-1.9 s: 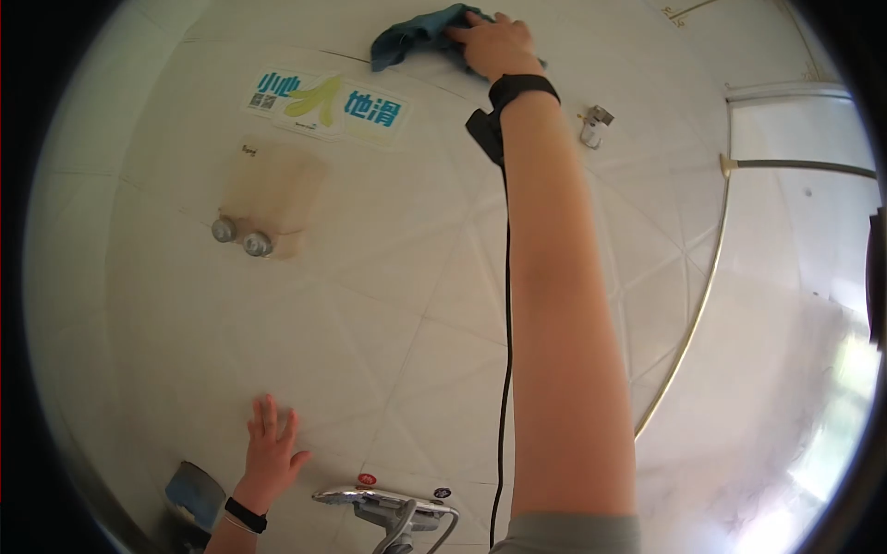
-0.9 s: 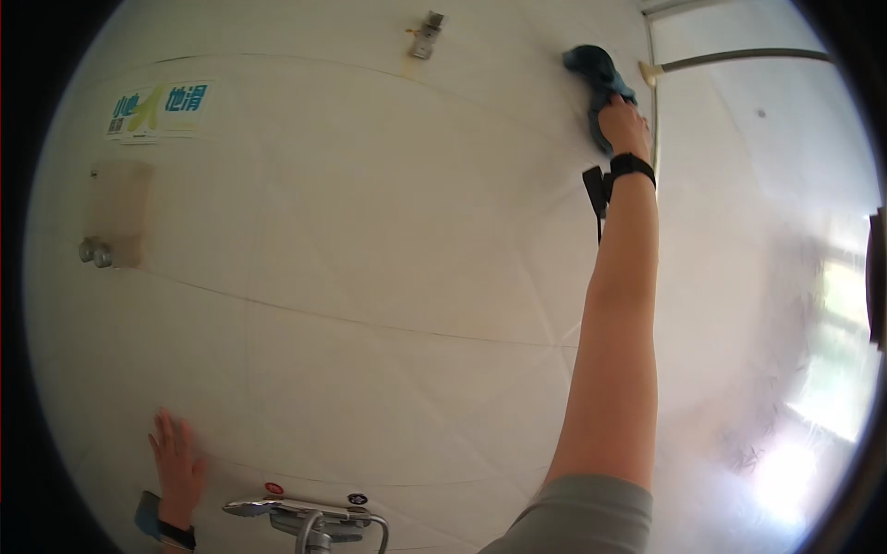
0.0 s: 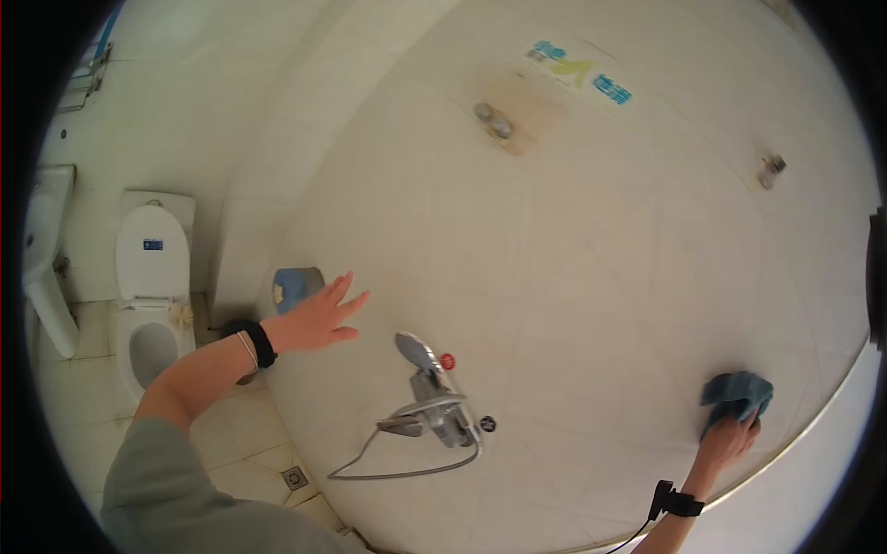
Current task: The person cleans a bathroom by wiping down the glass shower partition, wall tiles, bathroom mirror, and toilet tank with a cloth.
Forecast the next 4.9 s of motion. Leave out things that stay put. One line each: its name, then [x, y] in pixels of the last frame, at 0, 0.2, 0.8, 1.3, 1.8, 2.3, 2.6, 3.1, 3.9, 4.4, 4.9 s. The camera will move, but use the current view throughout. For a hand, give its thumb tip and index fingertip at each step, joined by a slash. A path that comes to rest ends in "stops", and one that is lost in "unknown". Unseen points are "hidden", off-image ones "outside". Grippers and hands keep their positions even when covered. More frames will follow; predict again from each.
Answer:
blue cleaning cloth: [736, 397] [672, 349] [459, 175] [438, 101] [430, 86] [487, 24] [524, 2] [479, 1] [372, 104] [309, 204] [325, 249]
left hand: [354, 335]/[365, 291] [285, 296]/[296, 254] [169, 275]/[174, 246] [235, 245]/[245, 217] [140, 296]/[140, 278] [139, 293]/[135, 279] [135, 303]/[129, 298] [151, 310]/[148, 304] [143, 338]/[139, 329] [128, 376]/[122, 365] [126, 374]/[123, 360]
right hand: [734, 413]/[748, 402] [672, 369]/[681, 349] [460, 187]/[460, 166] [437, 101]/[444, 90] [425, 94]/[431, 83] [490, 22]/[495, 21] outside/[531, 0] outside [357, 107]/[367, 101] [297, 214]/[302, 205] [320, 263]/[321, 253]

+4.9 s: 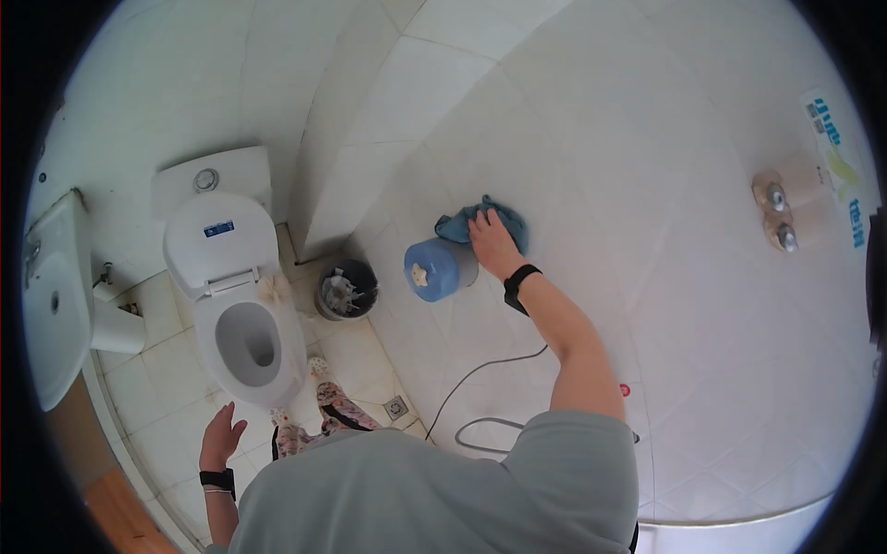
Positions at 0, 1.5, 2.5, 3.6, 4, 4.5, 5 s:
blue cleaning cloth: [484, 223] [577, 225] [549, 320] [719, 384] [833, 278] [753, 287] [669, 158]
left hand: [243, 425]/[230, 403] [235, 418]/[226, 398] [241, 416]/[234, 394] [247, 405]/[240, 387] [255, 401]/[247, 382] [262, 396]/[256, 387] [247, 410]/[237, 401]
right hand: [479, 245]/[476, 227] [578, 244]/[566, 227] [540, 342]/[537, 328] [712, 408]/[716, 385] [820, 294]/[833, 274] [730, 302]/[740, 278] [680, 191]/[679, 157]

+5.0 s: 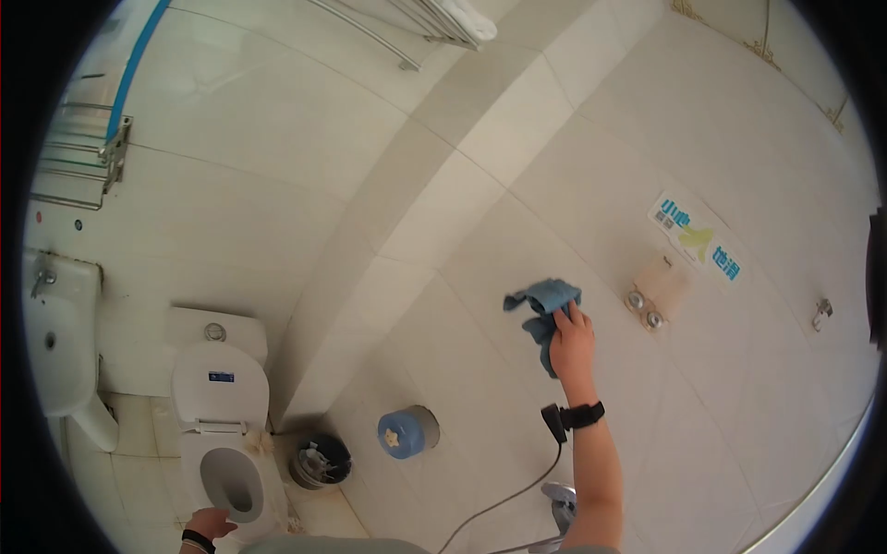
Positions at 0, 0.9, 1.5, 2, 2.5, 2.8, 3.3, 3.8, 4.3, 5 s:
blue cleaning cloth: [547, 312] [366, 194] [359, 251] [479, 177] [350, 368] [321, 358] [447, 235] [377, 347] [354, 360] [244, 366]
left hand: [235, 528]/[225, 519] outside outside unknown
right hand: [560, 329]/[554, 309] [356, 205]/[363, 197] [351, 265]/[349, 255] [468, 176]/[490, 169] [341, 362]/[345, 361] [329, 349]/[324, 348] [436, 239]/[455, 229] [361, 350]/[372, 345] [371, 362]/[364, 350] [276, 358]/[252, 340]

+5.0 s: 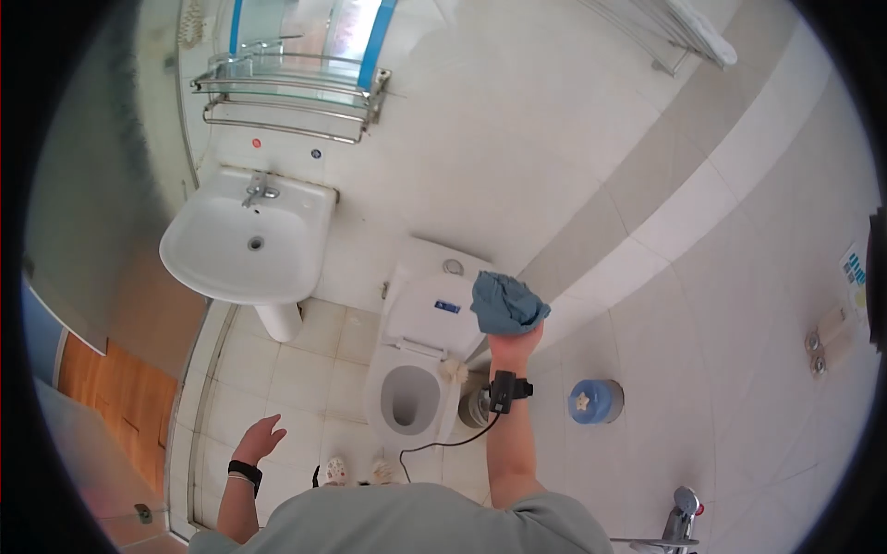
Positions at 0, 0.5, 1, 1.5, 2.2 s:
blue cleaning cloth: [507, 303] [493, 177] outside [416, 88] [409, 74]
left hand: [284, 432]/[277, 416] [277, 371]/[267, 340] [284, 287]/[282, 259] [291, 288]/[289, 268] [289, 288]/[288, 269]
right hand: [539, 304]/[523, 284] [505, 160]/[509, 149] [394, 8]/outside [422, 98]/[422, 87] [412, 82]/[413, 77]

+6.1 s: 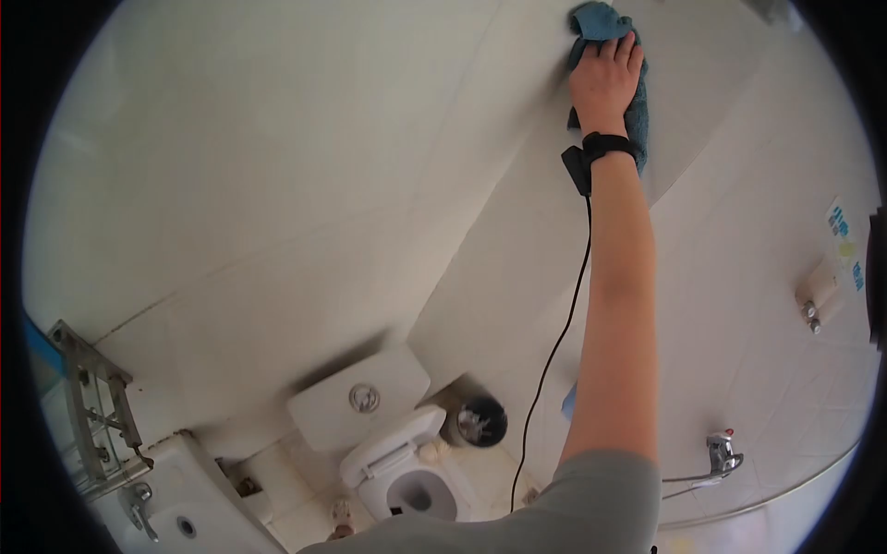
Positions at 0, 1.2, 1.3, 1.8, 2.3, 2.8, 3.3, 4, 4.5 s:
blue cleaning cloth: [607, 62] [488, 301] [512, 258] [605, 107] [482, 329] [527, 227] [500, 167] [411, 290] [300, 340]
right hand: [591, 54]/[599, 43] [498, 312]/[499, 296] [523, 268]/[525, 253] [596, 126]/[594, 104] [471, 327]/[473, 314] [524, 242]/[530, 225] [546, 159]/[536, 134] [420, 274]/[412, 267] [304, 323]/[317, 312]

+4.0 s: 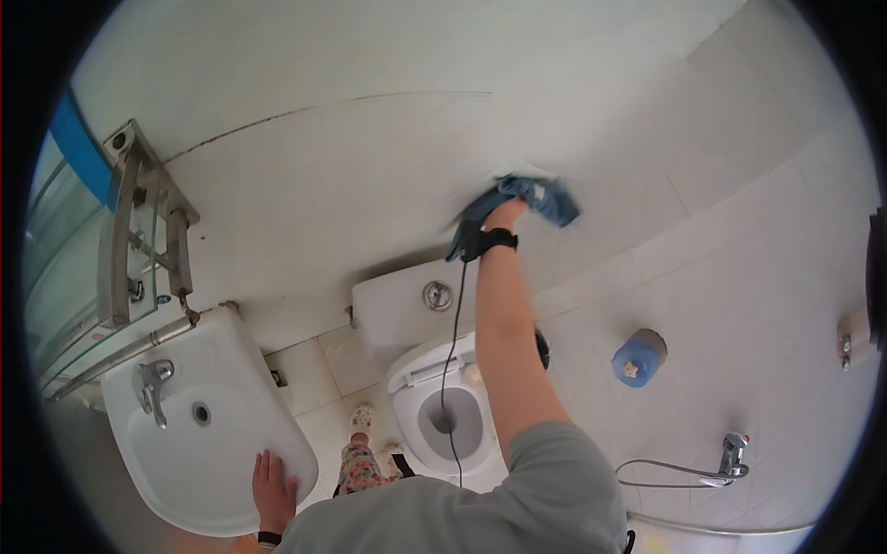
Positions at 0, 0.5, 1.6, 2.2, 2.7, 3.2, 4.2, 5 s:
blue cleaning cloth: [509, 201] [406, 212] [393, 287] [459, 277] [479, 278] [494, 279] [474, 297] [353, 344]
right hand: [522, 186]/[514, 179] [416, 195]/[433, 187] [387, 299]/[389, 292] [469, 258]/[472, 245] [495, 254]/[497, 258] [505, 260]/[506, 255] [466, 294]/[470, 296] [359, 330]/[354, 324]

